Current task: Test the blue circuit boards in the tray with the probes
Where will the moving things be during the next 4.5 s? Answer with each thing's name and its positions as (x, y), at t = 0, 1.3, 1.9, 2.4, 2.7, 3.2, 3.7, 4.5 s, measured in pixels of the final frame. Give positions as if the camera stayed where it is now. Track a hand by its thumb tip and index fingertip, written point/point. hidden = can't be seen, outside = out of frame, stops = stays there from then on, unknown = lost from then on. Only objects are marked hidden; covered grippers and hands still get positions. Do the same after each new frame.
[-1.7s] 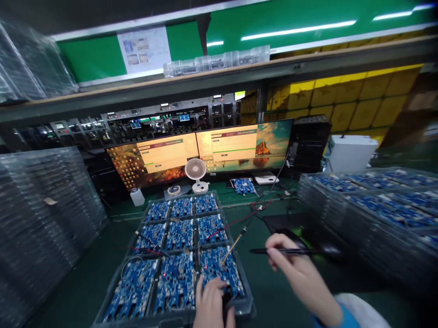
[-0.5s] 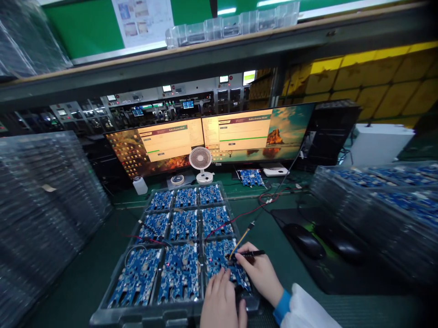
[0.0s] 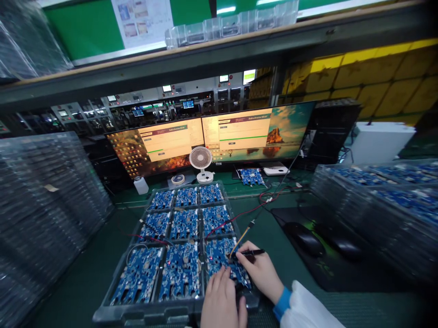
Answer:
black marker pen: (248, 253) (267, 272) (294, 245) (269, 251) (265, 246) (269, 246) (273, 245) (271, 238)
black marker cap: (239, 293) (240, 289) (273, 221) (258, 222) (254, 217) (258, 217) (262, 216) (263, 209)
yellow-tipped probe cable: (240, 241) (240, 241) (240, 241) (239, 235) (244, 244) (248, 242) (251, 241) (251, 231)
red and black test lead: (230, 220) (230, 220) (230, 220) (230, 220) (230, 220) (222, 224) (231, 236) (246, 242)
left hand: (234, 296)/(235, 281) (245, 292)/(246, 294) (229, 252)/(228, 248) (223, 251)/(227, 247) (233, 259)/(238, 262) (204, 239)/(206, 237) (213, 243)/(220, 239) (244, 240)/(246, 253)
right hand: (237, 251)/(240, 257) (250, 285)/(251, 284) (281, 232)/(274, 231) (258, 248)/(252, 236) (255, 242)/(247, 230) (259, 239)/(252, 229) (262, 238)/(255, 228) (263, 236)/(255, 225)

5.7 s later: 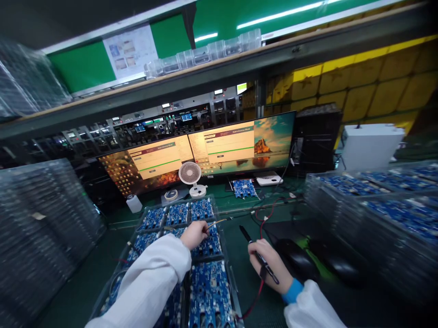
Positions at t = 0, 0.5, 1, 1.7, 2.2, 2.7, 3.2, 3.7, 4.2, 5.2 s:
black marker pen: (262, 261) (257, 258) (256, 257) (256, 253) (259, 250) (256, 253) (256, 252) (256, 251) (255, 252) (256, 275)
black marker cap: (244, 233) (244, 229) (245, 228) (251, 226) (261, 224) (255, 226) (255, 226) (254, 225) (253, 225) (230, 247)
red and black test lead: (249, 310) (234, 274) (231, 268) (232, 257) (212, 220) (219, 215) (224, 212) (224, 210) (225, 208) (225, 212)
left hand: (205, 237)/(208, 235) (206, 238)/(209, 234) (207, 240)/(210, 237) (220, 260)/(225, 260) (198, 223)/(202, 224) unknown
right hand: (254, 252)/(250, 257) (253, 264)/(247, 253) (250, 262)/(247, 252) (248, 253)/(247, 246) (249, 248)/(249, 241) (249, 250)/(246, 243) (249, 250)/(247, 243) (251, 250)/(247, 243) (250, 250)/(246, 244) (241, 264)/(233, 260)

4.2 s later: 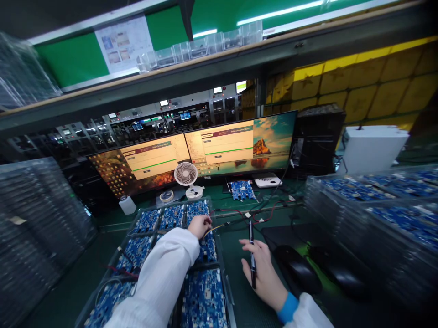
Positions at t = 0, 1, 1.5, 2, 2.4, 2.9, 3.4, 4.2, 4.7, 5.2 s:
black marker pen: (253, 261) (253, 289) (227, 287) (193, 284) (171, 286) (170, 286) (170, 284) (176, 324) (260, 261) (251, 268)
black marker cap: (251, 231) (226, 256) (208, 284) (187, 315) outside outside outside outside (236, 261) (233, 272)
left hand: (208, 227)/(212, 225) (200, 245)/(205, 228) unknown
right hand: (247, 258)/(243, 252) (238, 276)/(229, 271) unknown

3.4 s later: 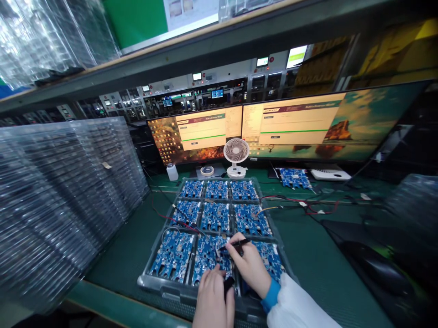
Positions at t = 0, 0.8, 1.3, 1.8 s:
black marker pen: (235, 244) (268, 277) (346, 249) (325, 253)
black marker cap: (229, 283) (241, 293) (309, 242) (299, 251)
left hand: (225, 287)/(226, 274) (247, 302)/(247, 321) (212, 241)/(211, 252) (208, 243)/(209, 245)
right hand: (227, 242)/(229, 249) (254, 286)/(252, 285) (329, 242)/(329, 243) (314, 249)/(313, 250)

